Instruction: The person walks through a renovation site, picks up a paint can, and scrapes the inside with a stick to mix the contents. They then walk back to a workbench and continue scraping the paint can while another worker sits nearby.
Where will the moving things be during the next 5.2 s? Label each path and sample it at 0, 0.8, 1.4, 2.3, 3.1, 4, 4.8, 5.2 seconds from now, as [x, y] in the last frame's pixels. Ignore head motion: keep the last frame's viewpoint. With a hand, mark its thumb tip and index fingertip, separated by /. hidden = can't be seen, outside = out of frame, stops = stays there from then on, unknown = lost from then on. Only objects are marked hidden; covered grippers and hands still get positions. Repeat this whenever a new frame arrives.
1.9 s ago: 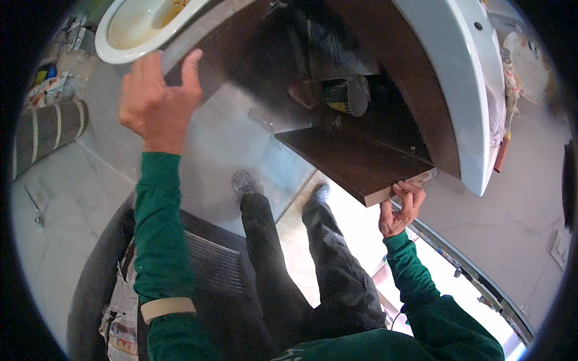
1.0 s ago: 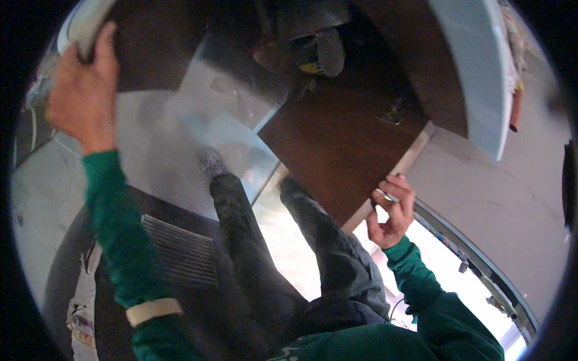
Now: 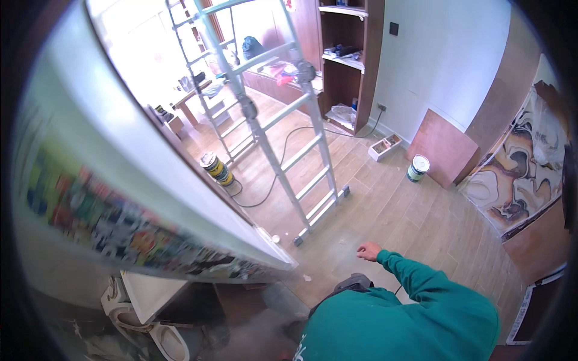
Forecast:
cut-open rectangular metal paint can: hidden hidden [187, 80] [187, 80] [187, 80] [189, 80] [186, 72] [197, 64]
flat mixing stick: hidden hidden hidden hidden hidden [185, 80] [181, 71] [196, 57]
left hand: [288, 343]/[280, 339] [334, 197]/[334, 202] [332, 120]/[333, 127] [259, 110]/[261, 114] [191, 77]/[192, 79] [185, 79]/[184, 80] [181, 70]/[180, 72] [195, 56]/[195, 58]
right hand: [356, 257]/[357, 252] [437, 221]/[440, 223] [360, 98]/[360, 99] [294, 80]/[295, 81] [205, 68]/[205, 69] [189, 77]/[193, 79] [186, 68]/[187, 70] [196, 60]/[195, 62]

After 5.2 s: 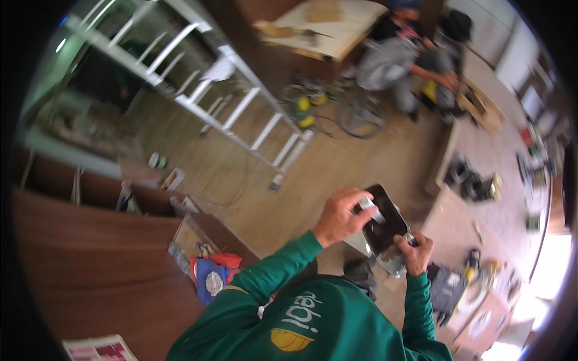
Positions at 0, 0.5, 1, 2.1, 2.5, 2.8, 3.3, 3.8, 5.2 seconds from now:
dark wooden cabinet door: hidden hidden hidden hidden hidden [239, 44] [239, 44] [239, 44] [265, 26]
cut-open rectangular metal paint can: [383, 226] [196, 189] [138, 162] [143, 105] [153, 91] [159, 78] [176, 52] [208, 34] [235, 29]
flat mixing stick: [371, 209] [177, 191] [132, 161] [144, 103] [151, 88] [155, 77] [175, 55] [206, 31] hidden
left hand: [372, 210]/[369, 199] [176, 187]/[171, 181] [127, 160]/[127, 161] [141, 107]/[144, 108] [147, 91]/[148, 91] [153, 79]/[154, 79] [174, 56]/[176, 55] [204, 32]/[207, 31] [241, 28]/[246, 29]
right hand: [397, 238]/[404, 241] [199, 185]/[212, 186] [139, 153]/[145, 151] [141, 100]/[144, 100] [153, 81]/[161, 81] [161, 78]/[165, 80] [168, 53]/[173, 48] [194, 30]/[199, 26] [252, 22]/[250, 27]

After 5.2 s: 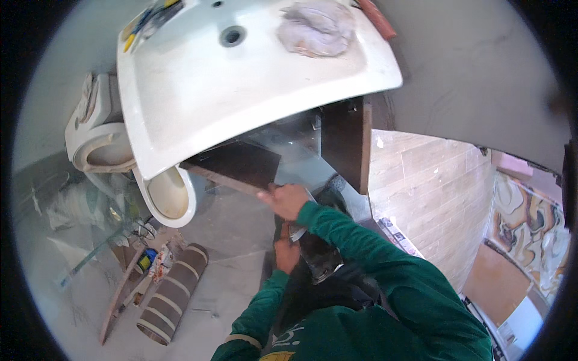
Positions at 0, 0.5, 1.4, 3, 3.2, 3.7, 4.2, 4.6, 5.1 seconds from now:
dark wooden cabinet door: [237, 169] [217, 183] [223, 182] [223, 182] [223, 182] [223, 182] [223, 182] hidden hidden
dark wooden cabinet door: [346, 144] [346, 144] [355, 131] [365, 140] [367, 139] [367, 135] [347, 138] [337, 152] [195, 307]
cut-open rectangular metal paint can: [314, 248] [306, 210] [240, 117] [236, 110] [233, 116] [255, 125] [282, 196] [181, 299] [117, 304]
flat mixing stick: hidden [289, 217] hidden hidden hidden hidden [261, 194] [161, 297] [119, 309]
left hand: [295, 238]/[287, 222] [284, 220]/[283, 208] [224, 129]/[226, 122] [227, 117]/[226, 110] [229, 116]/[228, 110] [239, 121]/[237, 120] [250, 201]/[253, 192] [163, 306]/[155, 292] [124, 316]/[117, 309]
right hand: [260, 196]/[277, 199] [251, 234]/[246, 219] [356, 166]/[373, 154] [362, 172]/[380, 162] [364, 172]/[382, 162] [364, 171]/[381, 161] [364, 162]/[381, 148] [368, 170]/[388, 152] [173, 286]/[152, 261]

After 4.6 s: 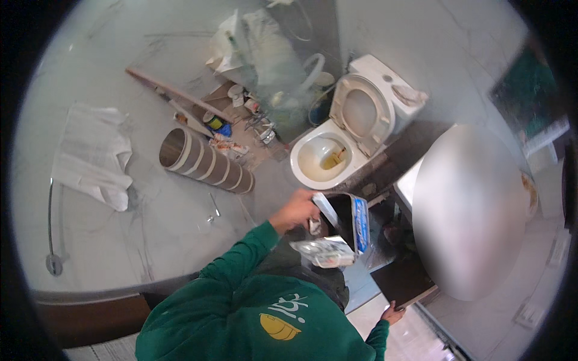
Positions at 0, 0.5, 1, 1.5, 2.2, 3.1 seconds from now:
dark wooden cabinet door: [405, 279] [371, 250] hidden hidden hidden hidden
cut-open rectangular metal paint can: [338, 229] [249, 137] [191, 94] [178, 93] [202, 94] [220, 97]
flat mixing stick: [326, 210] [236, 135] [182, 100] hidden hidden hidden
left hand: [317, 212]/[325, 204] [228, 139]/[232, 131] [181, 103]/[185, 102] [175, 94]/[166, 111] [179, 96]/[172, 103] [139, 126]/[137, 132]
right hand: [393, 301]/[405, 306] [305, 207]/[320, 186] [199, 107]/[205, 76] [186, 102]/[185, 76] [204, 100]/[206, 89] [220, 102]/[223, 92]

